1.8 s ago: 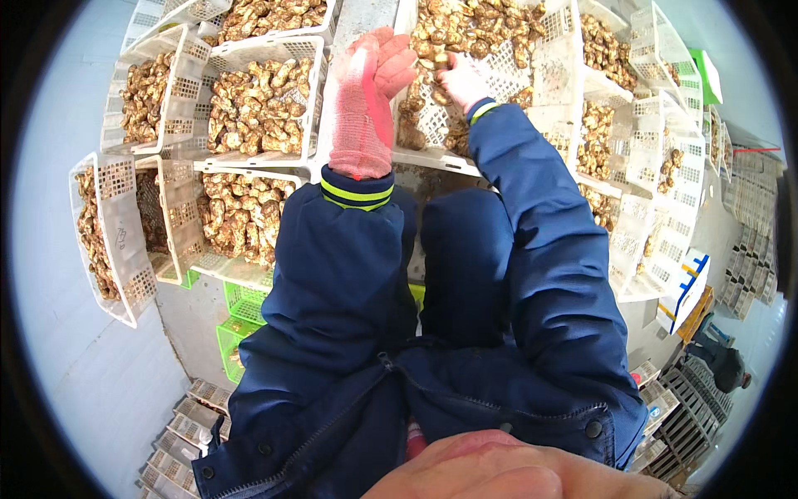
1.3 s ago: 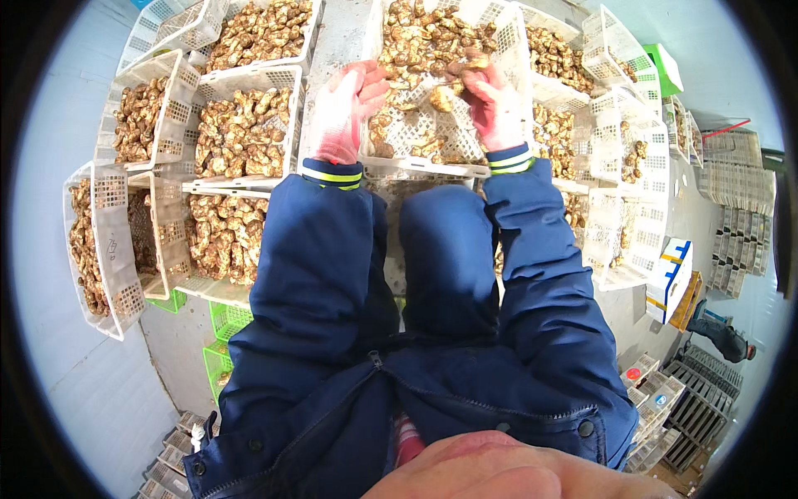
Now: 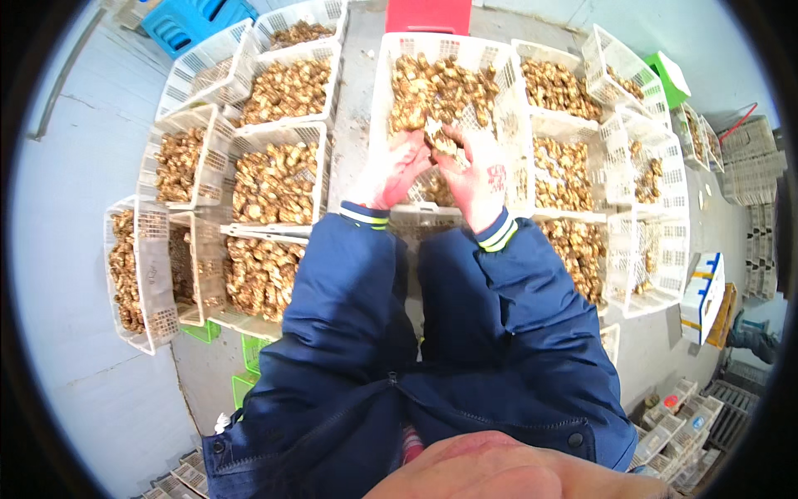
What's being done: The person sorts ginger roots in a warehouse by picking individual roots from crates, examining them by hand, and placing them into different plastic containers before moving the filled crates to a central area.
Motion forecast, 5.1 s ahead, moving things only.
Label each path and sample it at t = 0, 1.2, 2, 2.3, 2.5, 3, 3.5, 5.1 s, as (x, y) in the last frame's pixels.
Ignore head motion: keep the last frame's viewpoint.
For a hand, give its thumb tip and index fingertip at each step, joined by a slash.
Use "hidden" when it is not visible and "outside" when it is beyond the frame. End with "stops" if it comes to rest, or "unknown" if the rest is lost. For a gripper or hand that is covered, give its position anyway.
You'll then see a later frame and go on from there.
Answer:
ginger root with pale broken end: (438, 137) (421, 127) (415, 134) (415, 137) (400, 150) (408, 158) (432, 147) hidden
left hand: (425, 149)/(426, 144) (375, 121)/(390, 122) (392, 118)/(394, 108) (392, 120)/(400, 109) (388, 119)/(385, 117) (370, 117)/(375, 114) (343, 126)/(359, 125) (326, 129)/(338, 120)
right hand: (442, 155)/(449, 134) (430, 151)/(436, 121) (430, 158)/(418, 147) (436, 154)/(417, 144) (415, 168)/(403, 149) (412, 165)/(411, 157) (449, 153)/(438, 146) (412, 136)/(420, 126)

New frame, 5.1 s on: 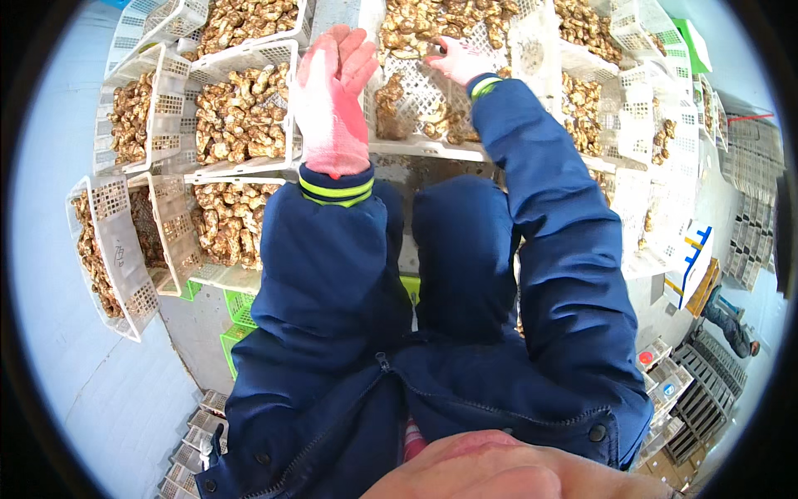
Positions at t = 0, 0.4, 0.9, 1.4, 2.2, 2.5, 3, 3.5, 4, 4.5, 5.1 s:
small brown ginger root: (411, 52) (418, 53) (405, 69) (534, 164) hidden hidden hidden hidden hidden hidden hidden
nearly empty white crate with blue sticker: (651, 225) (651, 225) (651, 225) (651, 225) (651, 225) (651, 225) (651, 225) (651, 225) (651, 225) (648, 262) (670, 238)
left hand: (322, 44)/(339, 32) (335, 41)/(353, 32) (307, 47)/(327, 38) (315, 50)/(336, 44) (325, 44)/(345, 42) (312, 42)/(330, 39) (345, 53)/(358, 52) (555, 160)/(551, 150) (539, 220)/(523, 205) (500, 188)/(480, 187) (500, 197)/(486, 204)
right hand: (425, 55)/(434, 44) (432, 57)/(433, 45) (414, 73)/(419, 64) (556, 171)/(534, 143) (555, 253)/(553, 251) (482, 238)/(486, 227) (574, 231)/(580, 228) (534, 241)/(522, 249) (534, 262)/(528, 269) (639, 250)/(635, 244) (572, 289)/(566, 287)

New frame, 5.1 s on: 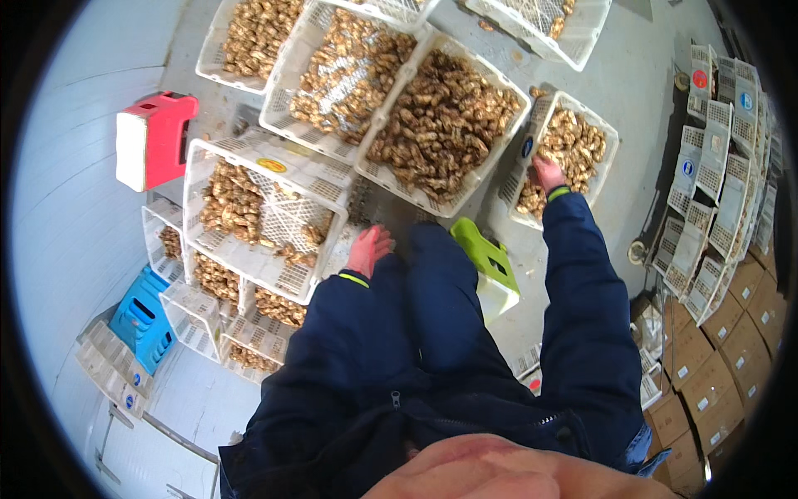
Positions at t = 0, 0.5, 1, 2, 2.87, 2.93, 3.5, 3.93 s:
white crate with several large roots: (393, 7) (393, 7) (393, 7) (375, 4) (343, 42) (354, 27) (214, 164) (263, 201)
nearly empty white crate with blue sticker: (549, 22) (549, 22) (549, 22) (606, 10) (530, 27) (529, 24) (522, 1) (522, 1)
left hand: (375, 227)/(383, 226) (365, 195)/(376, 191) (316, 143)/(321, 144) (353, 61)/(351, 59) (334, 165)/(330, 159) (332, 160)/(328, 153) (264, 290)/(256, 282) (290, 305)/(287, 303)
right hand: (534, 155)/(529, 157) (576, 162)/(571, 163) (600, 116)/(592, 110) (647, 32)/(644, 35) (572, 80)/(578, 84) (560, 86)/(566, 90) outside outside

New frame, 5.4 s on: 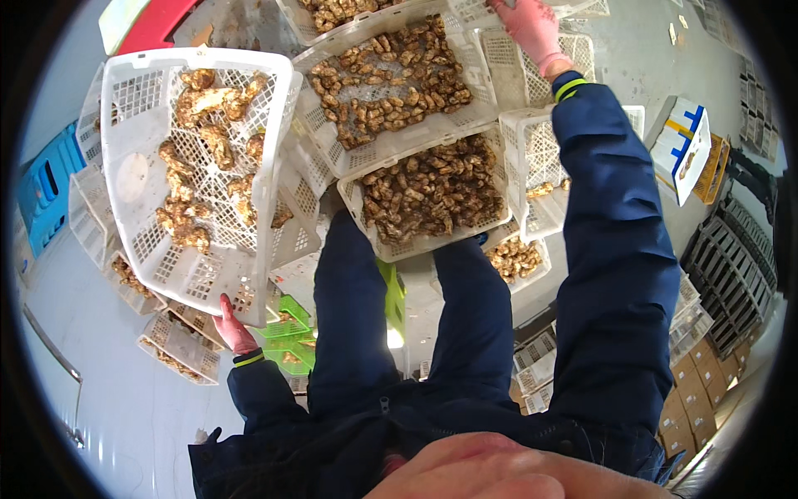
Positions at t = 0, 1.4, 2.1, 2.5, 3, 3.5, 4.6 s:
white crate with several large roots: (199, 172) (412, 164) stops
white crate with small pile of roots: (524, 7) (435, 34) (449, 48) (481, 52) (514, 58) (486, 68) (718, 276)
left hand: (223, 298)/(215, 295) (399, 6)/(396, 14) (392, 53)/(392, 54) (570, 6)/(560, 11) (489, 18)/(486, 23) (401, 176)/(407, 172) (678, 297)/(665, 282)
right hand: (499, 9)/outside (483, 56)/(480, 57) (507, 79)/(500, 79) (603, 54)/(586, 42) (533, 47)/(534, 46) (525, 177)/(524, 170) (688, 325)/(686, 318)

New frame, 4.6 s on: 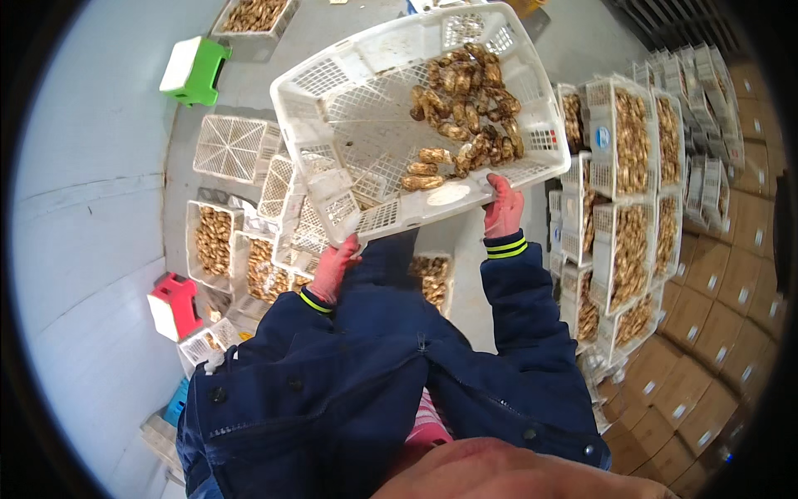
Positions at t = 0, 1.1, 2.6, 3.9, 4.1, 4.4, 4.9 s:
white crate with small pile of roots: (421, 122) (374, 230) (407, 282) (393, 288) (322, 280) (260, 188) (243, 175)
upside-down white lattice crate: (233, 148) (233, 148) (257, 196) (292, 225) stops
left hand: (351, 235)/(355, 231) (463, 267)/(459, 261) (486, 258)/(487, 253) (479, 264)/(477, 258) (413, 277)/(413, 269) (294, 233)/(301, 232) (362, 187)/(365, 183)
right hand: (499, 179)/(487, 179) (515, 64)/(508, 69) (280, 164)/(281, 160) (281, 199)/(293, 203) (289, 172)/(296, 176) (275, 124)/(273, 124) (245, 120)/(255, 130)

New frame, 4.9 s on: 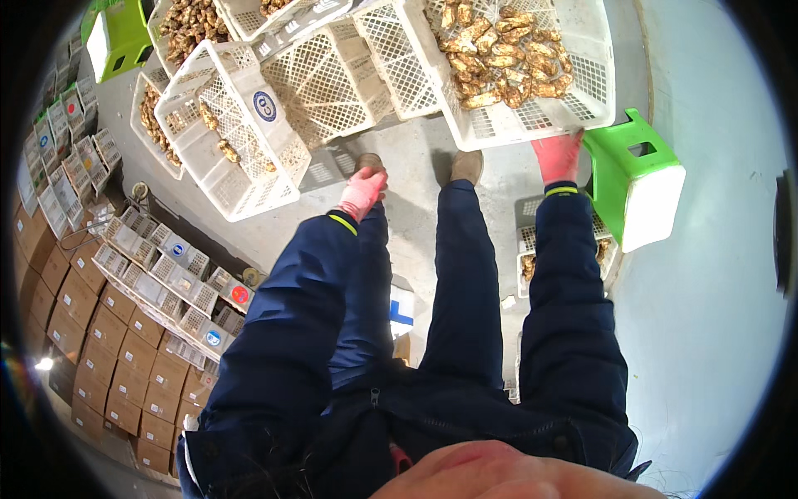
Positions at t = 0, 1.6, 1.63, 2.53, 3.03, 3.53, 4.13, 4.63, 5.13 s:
nearly empty white crate with blue sticker: (231, 127) (232, 141) (234, 142) (250, 153) (265, 146) (271, 130) (281, 145) (278, 133) (260, 123)
white crate with small pile of roots: (514, 56) (494, 12) stops
upside-down dirty white lattice crate: (322, 85) (322, 85) (322, 85) (290, 91) (316, 89) (312, 84) (322, 78) (315, 50) (315, 50)
left hand: (377, 175)/(379, 174) (244, 182)/(228, 194) (242, 188)/(229, 202) (265, 203)/(268, 195) (277, 193)/(279, 185) (288, 183)/(291, 176) (283, 192)/(285, 186) (267, 209)/(282, 201) (214, 187)/(205, 187)
right hand: (565, 125)/(544, 110) (464, 146)/(448, 148) (447, 152)/(432, 153) (317, 108)/(342, 92) (350, 115)/(361, 94) (336, 132)/(339, 125) (350, 105)/(344, 106) (326, 117)/(337, 113) (266, 113)/(289, 94)

